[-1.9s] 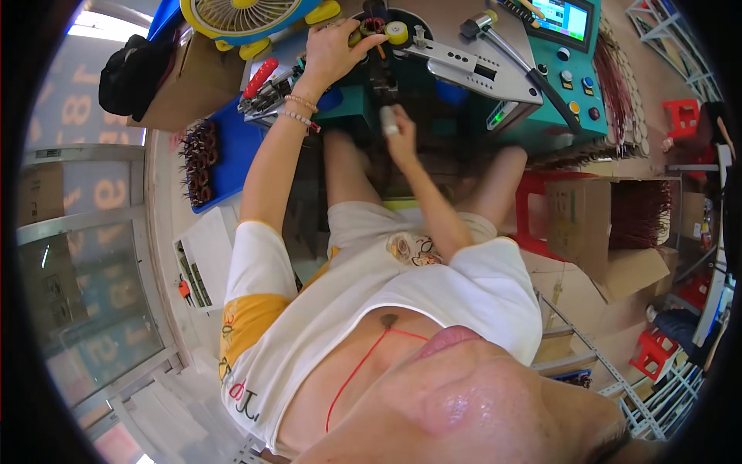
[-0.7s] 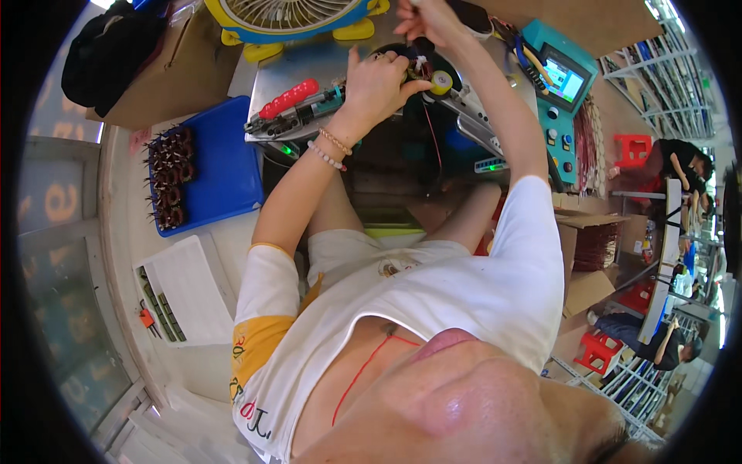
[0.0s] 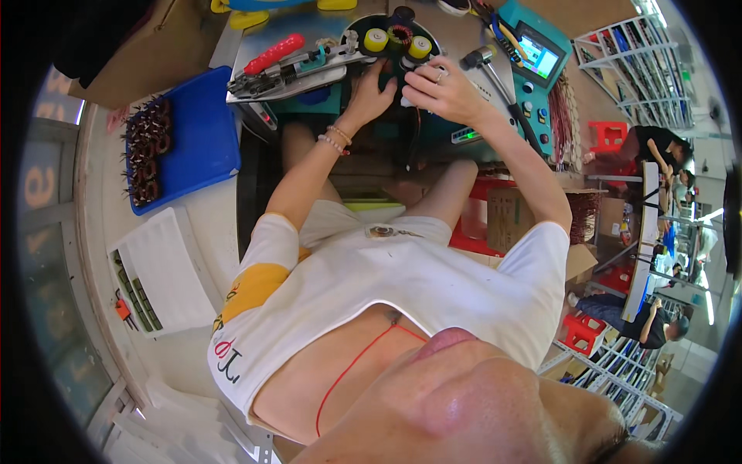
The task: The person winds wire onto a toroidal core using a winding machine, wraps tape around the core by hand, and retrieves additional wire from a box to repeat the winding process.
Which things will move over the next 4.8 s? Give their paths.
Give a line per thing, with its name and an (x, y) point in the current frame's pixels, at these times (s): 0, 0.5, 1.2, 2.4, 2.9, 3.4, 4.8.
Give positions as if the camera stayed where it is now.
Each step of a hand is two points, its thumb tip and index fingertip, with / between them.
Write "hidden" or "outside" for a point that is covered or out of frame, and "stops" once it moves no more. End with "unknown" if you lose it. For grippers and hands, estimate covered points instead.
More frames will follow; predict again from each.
wire-wound toroidal core: (399, 36) (399, 36) (399, 36) (399, 36) hidden hidden (362, 69)
red toggle clamp handle: (274, 55) (274, 55) (274, 55) (274, 55) (286, 46) (224, 52) (273, 51)
length of red copper wire: (417, 125) (406, 79) (408, 132) (404, 93) (405, 100) (405, 100) (339, 55)
left hand: (394, 83)/(385, 59) (416, 114)/(423, 99) (386, 94)/(385, 67) (380, 87)/(375, 101) (324, 13)/(311, 11) (216, 8)/(224, 50) (348, 41)/(370, 60)
right hand: (417, 95)/(408, 86) (406, 23)/(391, 11) (413, 91)/(401, 82) (468, 92)/(457, 73) (411, 57)/(394, 34) (405, 52)/(398, 32) (498, 121)/(502, 116)

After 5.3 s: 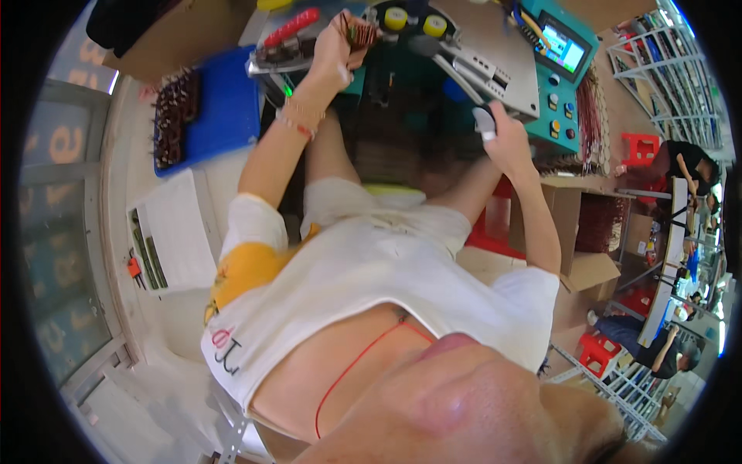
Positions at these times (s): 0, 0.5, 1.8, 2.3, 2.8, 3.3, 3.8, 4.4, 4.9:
wire-wound toroidal core: (361, 35) (378, 38) (410, 11) stops
mallet with black grip: (460, 81) (518, 67) (510, 52) stops
red toggle clamp handle: (291, 28) (291, 28) (216, 42) (287, 28) stops
length of red copper wire: (345, 26) (406, 104) (434, 77) (438, 68) (414, 62) (407, 20) (406, 44) (423, 66) (418, 60)
left hand: (345, 6)/(369, 23) (361, 6)/(382, 24) (186, 13)/(207, 38) (398, 51)/(393, 44) (411, 86)/(415, 82) (402, 83)/(394, 59) (426, 87)/(416, 61) (390, 81)/(396, 65) (412, 86)/(414, 63)
right hand: (481, 114)/(488, 107) (530, 87)/(536, 72) (430, 30)/(412, 15) (479, 48)/(453, 26) (444, 8)/outside (464, 19)/(445, 5) outside (440, 5)/outside (443, 40)/(419, 22)

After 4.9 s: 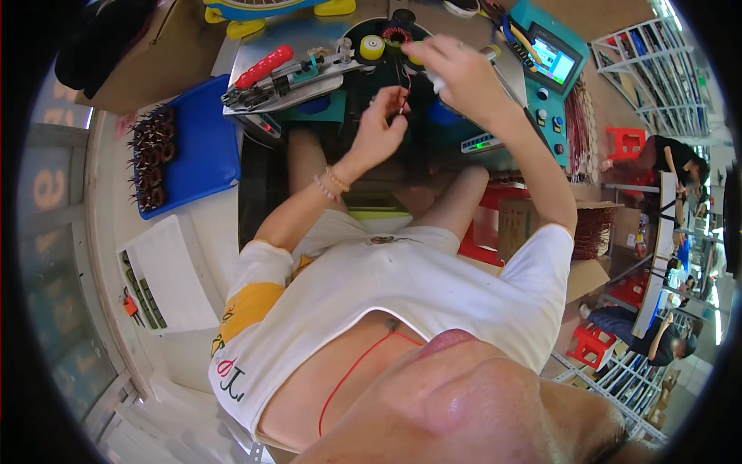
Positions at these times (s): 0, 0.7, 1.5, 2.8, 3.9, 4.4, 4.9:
red toggle clamp handle: (263, 67) (194, 91) (264, 65) stops
length of red copper wire: (405, 87) (404, 95) (391, 75) (406, 81) (410, 35) hidden hidden
left hand: (398, 115)/(401, 90) (172, 46)/(196, 71) (372, 87)/(380, 83) (402, 93)/(394, 57) (347, 201)/(355, 191) (337, 196)/(346, 188) (338, 202)/(347, 195)
right hand: (433, 69)/(407, 51) (419, 49)/(405, 38) (413, 107)/(399, 99) (412, 112)/(399, 102) (404, 20)/(390, 17) (393, 121)/(393, 86) (366, 82)/(382, 59)

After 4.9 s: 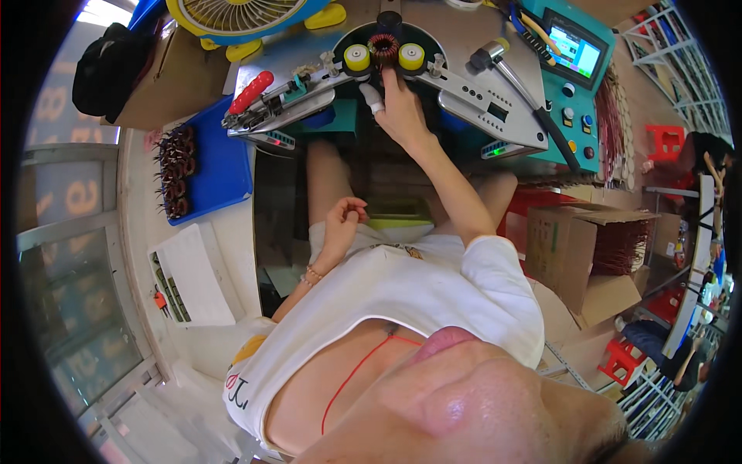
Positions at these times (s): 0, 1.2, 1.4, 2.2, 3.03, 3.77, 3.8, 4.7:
red toggle clamp handle: (250, 93) (195, 95) (194, 108) (264, 74) (223, 101) (250, 78) (270, 64) (233, 94)
left hand: (354, 212)/(362, 205) (196, 60)/(210, 90) (180, 77)/(194, 104) (278, 47)/(270, 70) (235, 69)/(231, 89) (253, 59)/(247, 78) (259, 55)/(253, 74) (244, 65)/(240, 86)
right hand: (370, 92)/(384, 66) (416, 50)/(393, 34) (416, 48)/(396, 38) (634, 75)/(634, 66) (617, 98)/(618, 95) (614, 94)/(616, 93) (616, 99)/(618, 98) (604, 91)/(607, 92)

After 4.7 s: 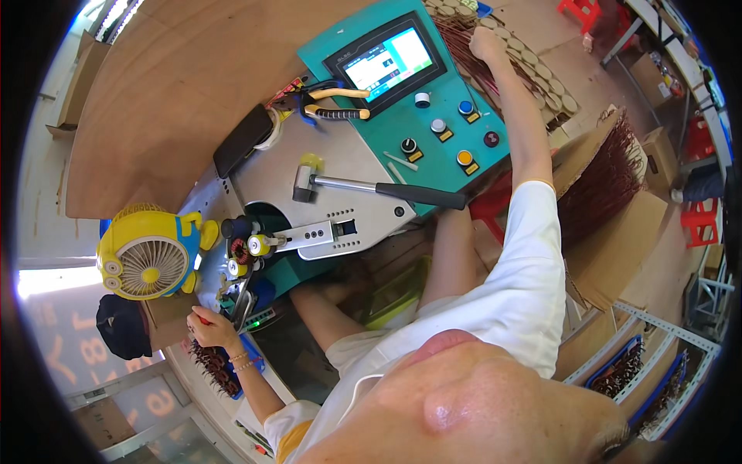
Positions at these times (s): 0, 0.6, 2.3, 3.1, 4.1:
length of red copper wire: (475, 64) (405, 104) hidden (282, 230) (350, 309)
left hand: (194, 305)/(203, 315) (196, 306)/(192, 302) (172, 265)/(172, 253) (294, 229)/(290, 219) (330, 319)/(342, 313)
right hand: (473, 41)/(478, 36) (424, 121)/(405, 116) unknown

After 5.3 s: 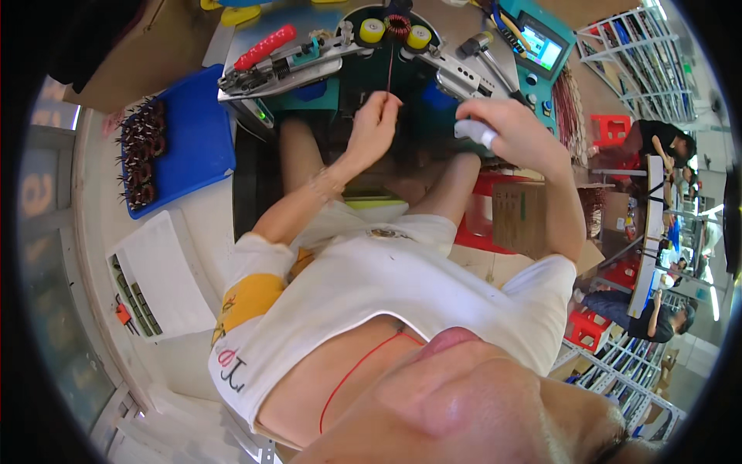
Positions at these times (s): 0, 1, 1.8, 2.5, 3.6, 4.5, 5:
wire-wound toroidal core: (397, 26) (397, 26) (397, 26) (397, 26) (397, 26) (396, 25) (370, 40)
red toggle clamp handle: (264, 48) (264, 48) (264, 48) (264, 48) (264, 48) (200, 63) (240, 62)
length of red copper wire: (390, 74) (423, 81) (386, 50) hidden outside hidden hidden
left hand: (398, 89)/(396, 91) (396, 49)/(372, 17) (387, 2)/(400, 11) (397, 51)/(378, 26) (378, 18)/outside (184, 15)/(196, 56) (340, 85)/(317, 29)
right hand: (470, 124)/(462, 112) outside (455, 72)/(447, 47) (429, 10)/outside outside (412, 41)/(397, 20) (386, 43)/(364, 33)

